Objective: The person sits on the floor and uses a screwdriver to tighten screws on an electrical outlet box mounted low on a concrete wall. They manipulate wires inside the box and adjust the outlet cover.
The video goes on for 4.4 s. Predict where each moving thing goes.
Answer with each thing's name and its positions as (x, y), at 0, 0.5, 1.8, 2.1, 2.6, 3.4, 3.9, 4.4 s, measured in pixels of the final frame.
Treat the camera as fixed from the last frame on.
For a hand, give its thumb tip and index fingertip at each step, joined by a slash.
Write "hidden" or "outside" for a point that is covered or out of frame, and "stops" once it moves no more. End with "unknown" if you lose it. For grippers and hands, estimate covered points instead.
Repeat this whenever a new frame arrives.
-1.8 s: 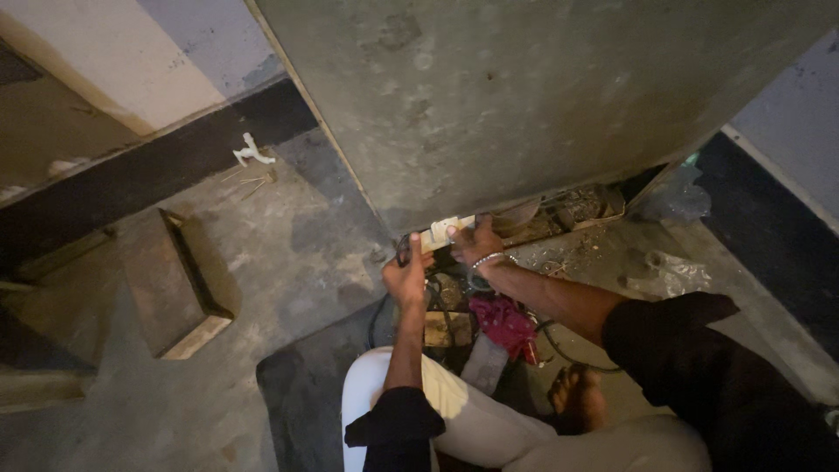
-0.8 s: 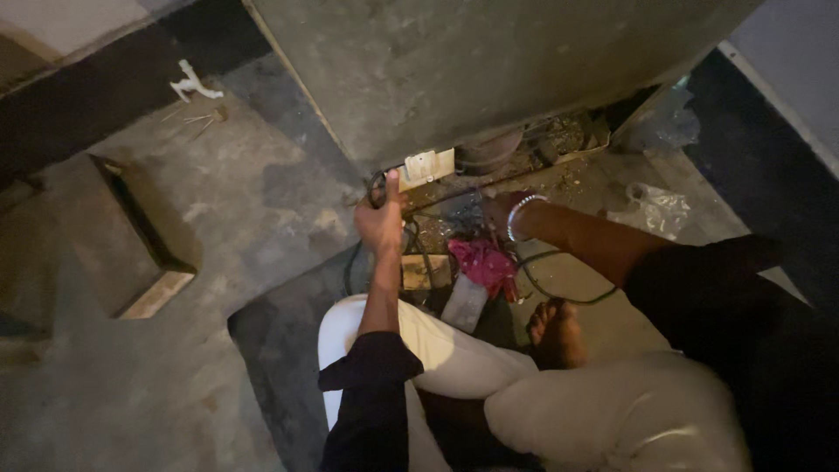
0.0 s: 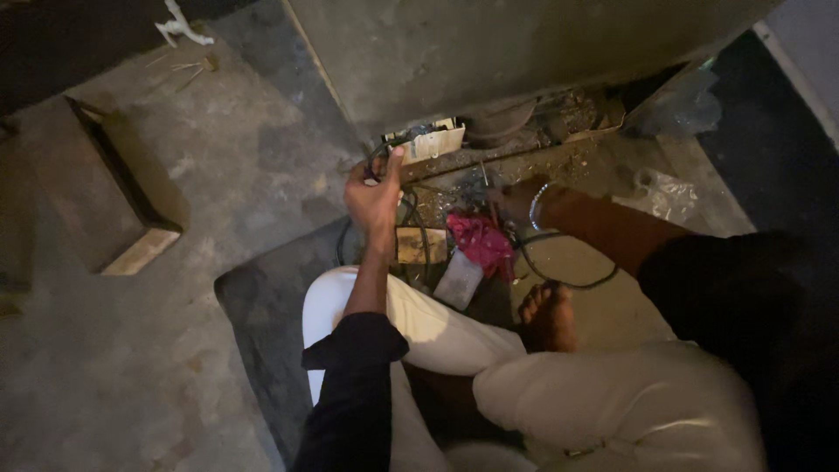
crumpled pink bag: (480, 243) (480, 243) (480, 243) (480, 243) (503, 253) (472, 223) (460, 230) (460, 230)
left hand: (398, 154)/(388, 174) (400, 169)/(382, 164) (428, 202)/(426, 194) (469, 236)/(474, 225) (497, 244)/(505, 235) (528, 230)/(526, 219) (423, 175)/(415, 163) (425, 170)/(423, 159)
right hand: (503, 214)/(488, 198) (484, 170)/(432, 154) (481, 170)/(470, 166) (464, 165)/(455, 158) (463, 166)/(436, 156) (466, 165)/(427, 149) (487, 192)/(477, 176) (478, 249)/(471, 239)

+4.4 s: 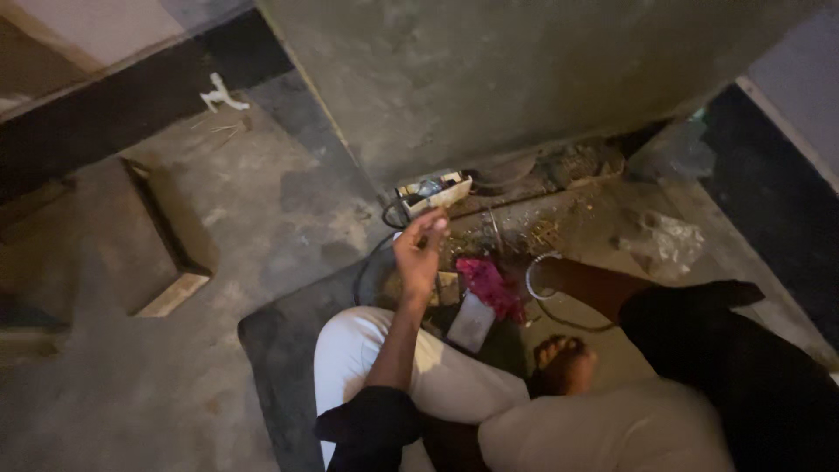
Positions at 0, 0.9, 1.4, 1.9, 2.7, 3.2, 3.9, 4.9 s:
red-handled screwdriver: (506, 267) (543, 222) (476, 277) (479, 274) (480, 270) (489, 269) (495, 291) (493, 281)
left hand: (440, 219)/(438, 208) (446, 220)/(446, 207) (446, 219)/(445, 208) (433, 226)/(440, 216) (432, 230)/(438, 226) (438, 225)/(444, 219) (449, 210)/(456, 204) (442, 203)/(453, 200)
right hand: (492, 292)/(485, 282) (524, 223)/(544, 205) (479, 277)/(475, 258) (474, 263)/(476, 252) (474, 264)/(480, 255) (481, 264)/(484, 250) (467, 257)/(477, 268) (464, 249)/(477, 267)

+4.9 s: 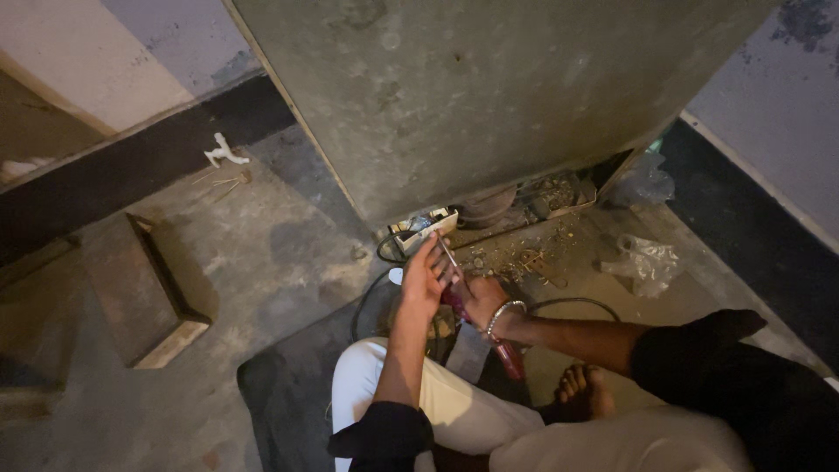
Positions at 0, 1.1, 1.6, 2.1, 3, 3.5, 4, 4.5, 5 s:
red-handled screwdriver: (480, 305) (482, 305) (482, 309) (469, 305) (466, 301) stops
left hand: (430, 238)/(440, 235) (432, 237)/(422, 232) (429, 242)/(424, 238) (424, 244)/(415, 232) (424, 242)/(412, 227) stops
right hand: (454, 280)/(468, 297) (454, 276)/(464, 292) (456, 282)/(469, 307) (448, 273)/(455, 297) (444, 272)/(449, 287) (444, 275)/(457, 310) (443, 273)/(457, 305) (444, 272)/(452, 304) (446, 275)/(448, 289)

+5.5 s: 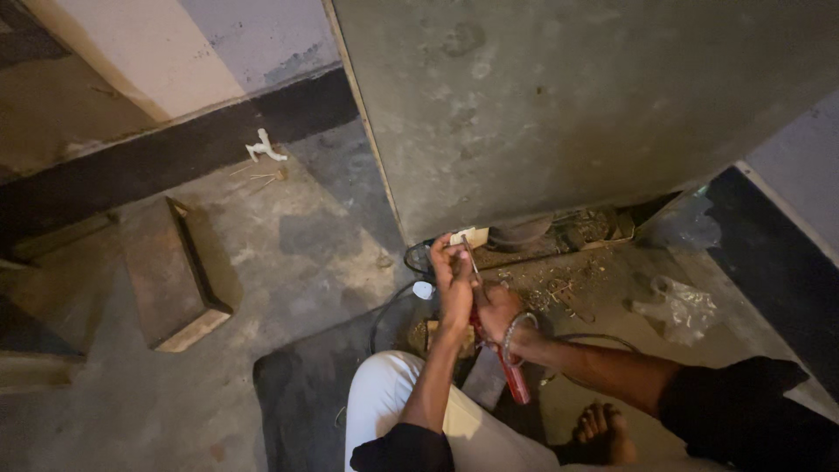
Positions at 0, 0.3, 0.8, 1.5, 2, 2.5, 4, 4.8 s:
red-handled screwdriver: (494, 324) (494, 318) (485, 302) (497, 320) (504, 310) stops
left hand: (464, 253)/(449, 236) (458, 264)/(450, 258) (493, 328)/(508, 336) (497, 325)/(505, 324) (501, 317)/(516, 313) (500, 329)/(516, 313) (471, 276)/(424, 242) (483, 292)/(443, 242)
right hand: (475, 282)/(474, 308) (473, 274)/(471, 301) (468, 263)/(470, 282) (497, 371)/(526, 340) (514, 353)/(529, 334) (521, 320)/(515, 323) (511, 335)/(527, 329) (509, 330)/(517, 340)

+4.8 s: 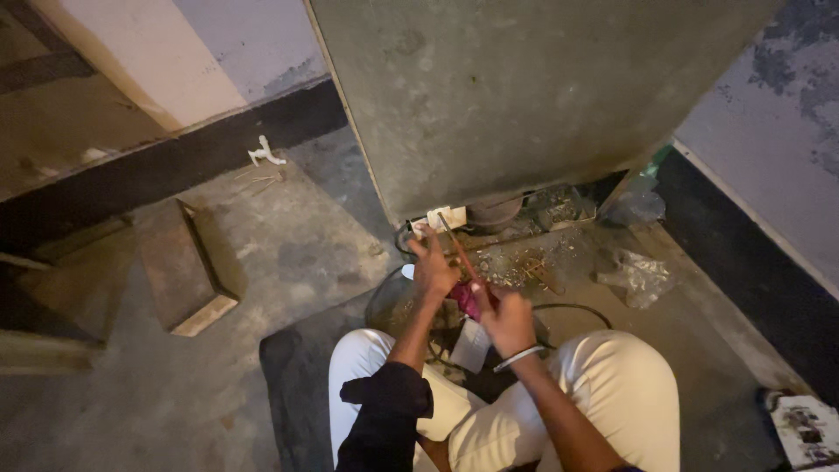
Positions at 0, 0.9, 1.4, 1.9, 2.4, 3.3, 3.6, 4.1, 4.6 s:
left hand: (456, 264)/(418, 221) (449, 262)/(425, 216) (459, 253)/(416, 217) (443, 238)/(430, 225) (425, 211)/(430, 218) (429, 212)/(432, 213) (420, 212)/(420, 219) (424, 211)/(429, 211) (427, 209)/(433, 207)
right hand: (472, 284)/(482, 296) (490, 273)/(474, 290) (472, 290)/(479, 290) (470, 296)/(480, 284) (476, 293)/(493, 299) (478, 290)/(487, 289) (476, 286)/(490, 283) (472, 293)/(485, 292) (489, 277)/(478, 291)

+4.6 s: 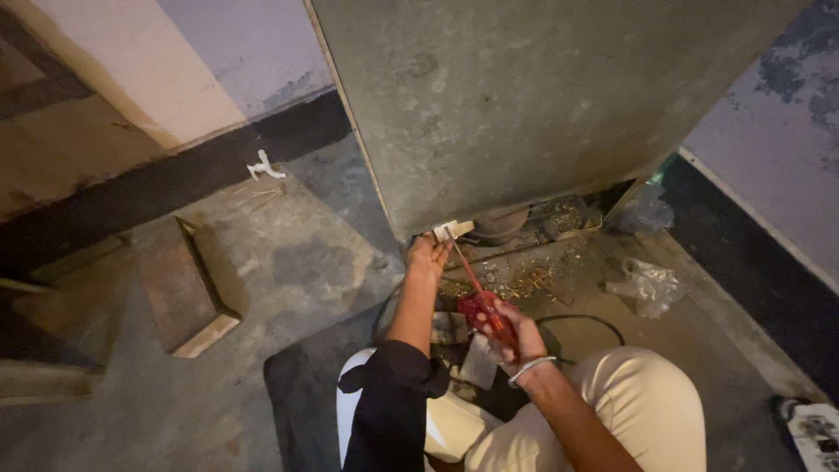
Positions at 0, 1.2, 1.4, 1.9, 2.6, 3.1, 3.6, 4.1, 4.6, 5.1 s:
left hand: (429, 229)/(435, 227) (427, 227)/(434, 224) (427, 227)/(431, 225) (425, 229)/(432, 225) (423, 230)/(431, 227) (426, 227)/(432, 227) (425, 231)/(431, 231) (422, 241)/(423, 238) (394, 229)/(420, 229) (381, 222)/(406, 233)
right hand: (497, 300)/(486, 314) (480, 311)/(472, 320) (481, 309)/(474, 320) (476, 319)/(487, 315) (480, 309)/(485, 307) (466, 315)/(470, 321) (475, 309)/(468, 323) (474, 317)/(486, 312) (485, 299)/(485, 300) (484, 313)/(495, 308)

